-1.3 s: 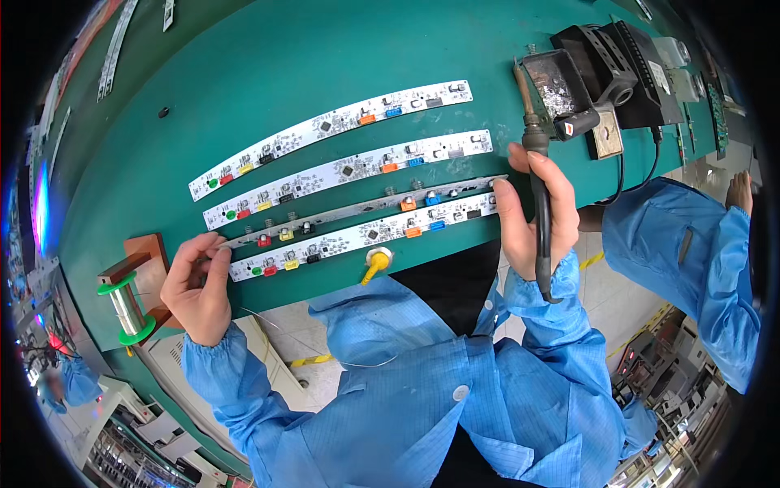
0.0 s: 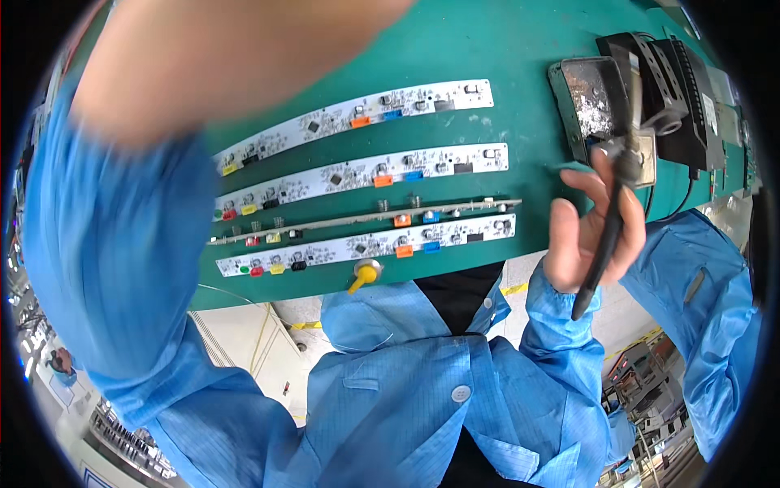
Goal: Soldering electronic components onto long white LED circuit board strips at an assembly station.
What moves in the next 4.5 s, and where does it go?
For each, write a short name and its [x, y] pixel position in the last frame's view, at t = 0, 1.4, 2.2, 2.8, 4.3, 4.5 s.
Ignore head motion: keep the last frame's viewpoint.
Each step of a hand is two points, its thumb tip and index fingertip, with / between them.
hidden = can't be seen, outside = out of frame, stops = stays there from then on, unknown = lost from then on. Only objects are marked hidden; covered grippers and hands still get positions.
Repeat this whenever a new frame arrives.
soldering iron: [623, 177] [563, 185] [564, 222] [536, 179] [537, 173] [539, 173]
white LED circuit board strip: [363, 218] [426, 226] [368, 229] [449, 210] [455, 207] [446, 208]
left hand: outside [390, 224]/[416, 221] [415, 217]/[449, 218] [415, 214]/[445, 214] [418, 226]/[448, 219] [415, 225]/[442, 209]
right hand: [549, 203]/[627, 182] [491, 236]/[554, 192] [479, 245]/[528, 233] [484, 219]/[510, 192] [483, 211]/[519, 186] [487, 207]/[524, 184]

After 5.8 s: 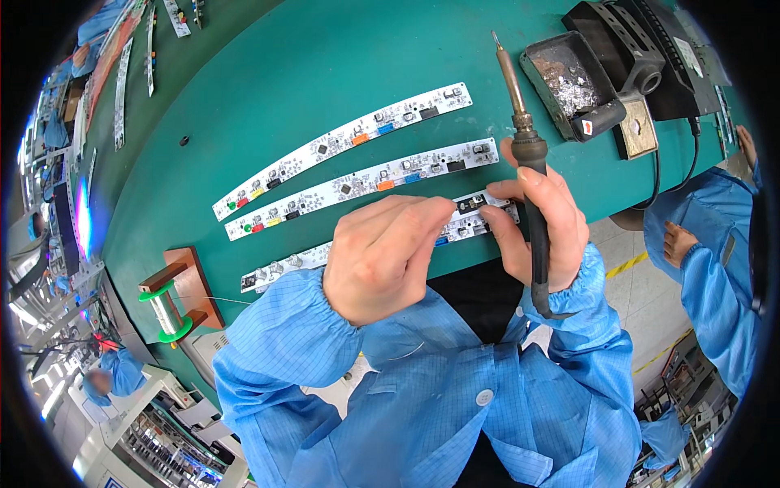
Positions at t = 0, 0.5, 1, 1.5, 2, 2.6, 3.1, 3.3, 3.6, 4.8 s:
soldering iron: [531, 159] [549, 147] [561, 135] [535, 111] [576, 164] [549, 123] [543, 103] [595, 145] [604, 199] [480, 333]
white LED circuit board strip: [461, 206] [330, 225] [363, 212] stops
white LED circuit board strip: [358, 184] [349, 168] [339, 166] [343, 171] [359, 175] stops
thin silver solder wire: [229, 300] [229, 300] [229, 300] [229, 300] [229, 300] [229, 300] [229, 300] [300, 322] [296, 318] [283, 329]
left hand: [433, 225]/[447, 206] [434, 218]/[452, 200] [262, 215]/[253, 202] [226, 218]/[227, 219] [220, 257]/[217, 257] [224, 213]/[228, 214] [236, 225]/[224, 217] [289, 315]/[275, 311] [385, 364]/[381, 345] [387, 280]/[379, 280]
right hand: [489, 206]/[519, 161] [506, 190]/[534, 134] [511, 162]/[543, 111] [497, 138]/[513, 72] [527, 195]/[565, 150] [508, 141]/[531, 85] [510, 123]/[526, 67] [548, 164]/[591, 119] [559, 228]/[608, 189] [466, 367]/[469, 356]

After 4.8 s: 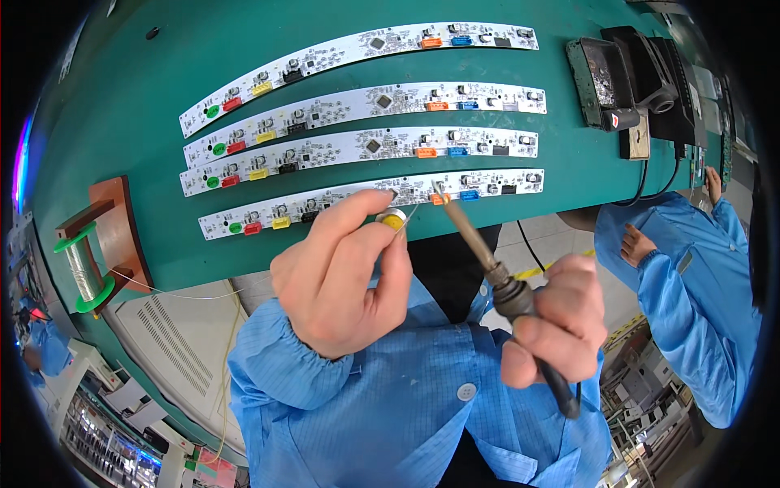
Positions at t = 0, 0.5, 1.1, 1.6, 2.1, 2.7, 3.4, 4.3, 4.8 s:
soldering iron: [513, 299] [482, 292] [482, 291] [477, 291] [596, 242] [595, 208] [582, 182] [595, 183] [622, 193]
thin silver solder wire: [238, 293] [244, 293] [250, 293] [250, 294] [252, 289] [277, 273] [275, 274] [274, 273] [262, 263]
left hand: [385, 232]/[386, 229] [394, 223]/[390, 220] [395, 220]/[390, 221] [395, 215]/[394, 218] [397, 218]/[393, 219] [453, 219]/[460, 219] [453, 217]/[456, 218] [457, 217]/[462, 211] [439, 184]/[453, 169]
right hand: [493, 340]/[503, 326] [468, 306]/[470, 298] [473, 307]/[471, 299] [467, 306]/[467, 302] [580, 283]/[596, 255] [611, 229]/[605, 204] [602, 193]/[584, 173] [623, 200]/[606, 173] [615, 246]/[626, 199]

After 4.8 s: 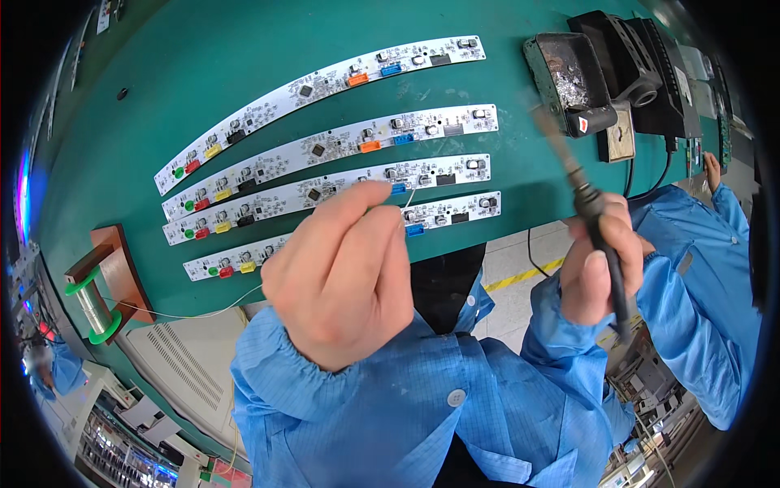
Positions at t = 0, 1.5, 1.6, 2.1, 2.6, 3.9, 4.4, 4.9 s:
soldering iron: [591, 210] [540, 162] [552, 167] [602, 179] [422, 294] [625, 223] [600, 183] [546, 124]
white LED circuit board strip: [322, 148] [322, 148] [322, 148] [322, 148] [322, 148] [322, 148] [322, 148] [305, 157]
thin silver solder wire: [238, 301] [250, 287] [247, 290] [240, 311] [185, 327] [182, 329] [202, 298] [222, 276]
left hand: [385, 222]/[389, 210] [403, 213]/[400, 212] [403, 218]/[402, 214] [389, 301]/[393, 294] [325, 233]/[317, 232] [316, 233]/[317, 228] [377, 211]/[380, 204] [388, 163]/[385, 158]
right hand: [582, 270]/[596, 216] [583, 183]/[544, 148] [595, 190]/[561, 153] [589, 216]/[613, 180] [419, 310]/[409, 304] [593, 283]/[625, 235] [622, 219]/[614, 171] [572, 124]/[540, 104]

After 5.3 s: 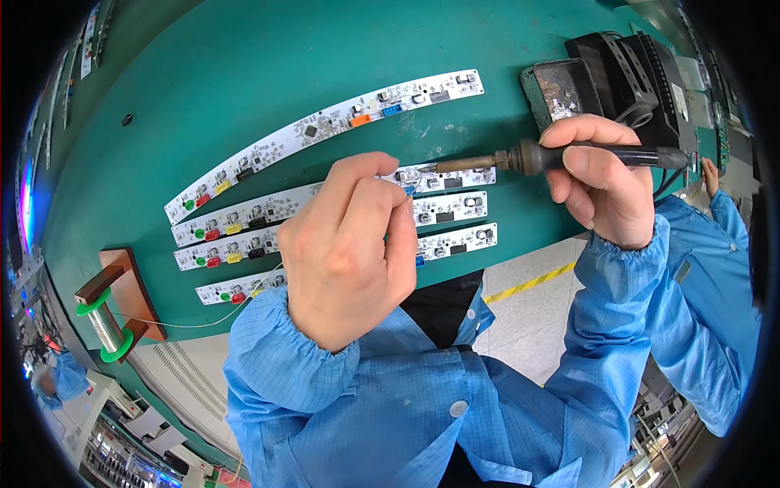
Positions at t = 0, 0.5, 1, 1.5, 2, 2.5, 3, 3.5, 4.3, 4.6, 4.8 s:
soldering iron: [541, 157] [540, 156] [601, 190] [524, 52] [522, 55] [523, 55] [617, 203] [455, 220] [430, 210] [466, 217] [617, 230]
white LED circuit board strip: [311, 199] [310, 198] [323, 184] stops
thin silver solder wire: [238, 307] [241, 306] [191, 317] [188, 302] [188, 301] [188, 301] [173, 325] [174, 328] [177, 326] [180, 325] [250, 335]
left hand: [397, 201]/[392, 203] [396, 204]/[392, 206] [351, 185]/[356, 175] [378, 124]/[374, 117] [379, 127]/[376, 124] [382, 126]/[380, 126] [269, 203]/[267, 196] [304, 160]/[303, 157] [323, 155]/[312, 150] [298, 185]/[295, 182] [353, 326]/[345, 323]
right hand: [570, 154]/[536, 139] [573, 156]/[541, 139] [599, 233]/[604, 195] [553, 40]/[515, 38] [549, 37]/[509, 36] [548, 38]/[510, 36] [598, 245]/[618, 209] [454, 265]/[458, 226] [422, 232]/[425, 202] [459, 246]/[467, 220] [590, 286]/[631, 236]

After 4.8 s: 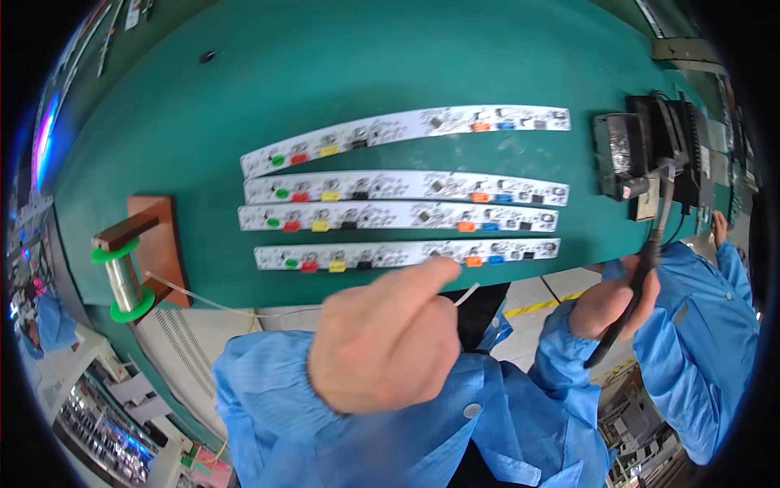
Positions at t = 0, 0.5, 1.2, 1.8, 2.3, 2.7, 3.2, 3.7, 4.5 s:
soldering iron: [646, 259] [602, 232] [611, 250] [620, 251] [601, 237] [606, 229] [593, 232] [636, 210] [612, 218]
white LED circuit board strip: [402, 216] [402, 216] [402, 216] [402, 216] [402, 216] [402, 216] [402, 216] [402, 216] [427, 228]
white LED circuit board strip: [407, 253] [407, 253] [415, 274] [451, 253] [400, 249] [407, 246] [443, 256] [420, 173] outside
thin silver solder wire: [274, 315] [321, 290] [308, 283] stops
left hand: [438, 312]/[439, 307] [279, 289]/[273, 272] [222, 272]/[225, 265] [202, 266]/[199, 235] [236, 278]/[224, 255] [249, 287]/[235, 260] [216, 274]/[203, 246] [158, 238]/[181, 217] [228, 242]/[227, 234]
right hand: [622, 301]/[655, 265] [576, 245]/[607, 220] [551, 256]/[612, 252] [547, 264]/[619, 270] [561, 250]/[605, 251] [563, 250]/[611, 234] [547, 262]/[594, 244] [604, 255]/[638, 197] [551, 233]/[612, 211]

